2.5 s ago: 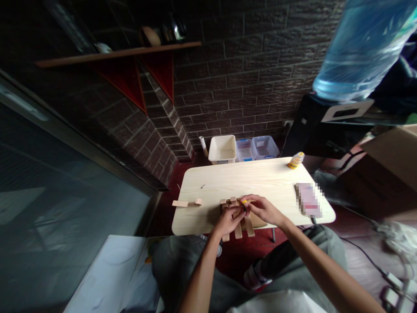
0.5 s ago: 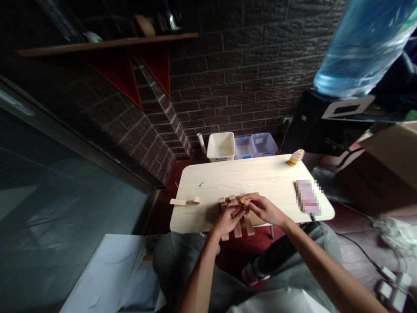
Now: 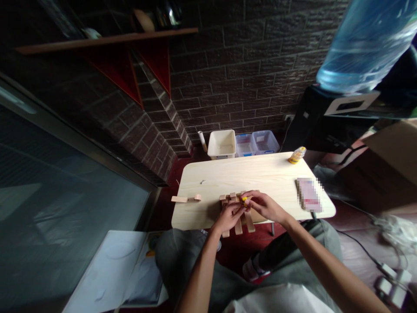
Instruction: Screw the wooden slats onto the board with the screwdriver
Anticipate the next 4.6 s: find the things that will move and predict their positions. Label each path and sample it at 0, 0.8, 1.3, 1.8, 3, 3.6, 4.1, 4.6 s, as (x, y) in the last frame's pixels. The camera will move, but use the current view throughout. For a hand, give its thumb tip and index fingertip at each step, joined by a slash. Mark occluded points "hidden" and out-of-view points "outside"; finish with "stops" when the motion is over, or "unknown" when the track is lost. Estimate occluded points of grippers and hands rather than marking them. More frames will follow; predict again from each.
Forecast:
left hand: (245, 209)/(249, 207) (244, 210)/(246, 208) (254, 236)/(257, 227) (251, 232)/(257, 224) (250, 233)/(256, 225) (250, 233)/(256, 226) stops

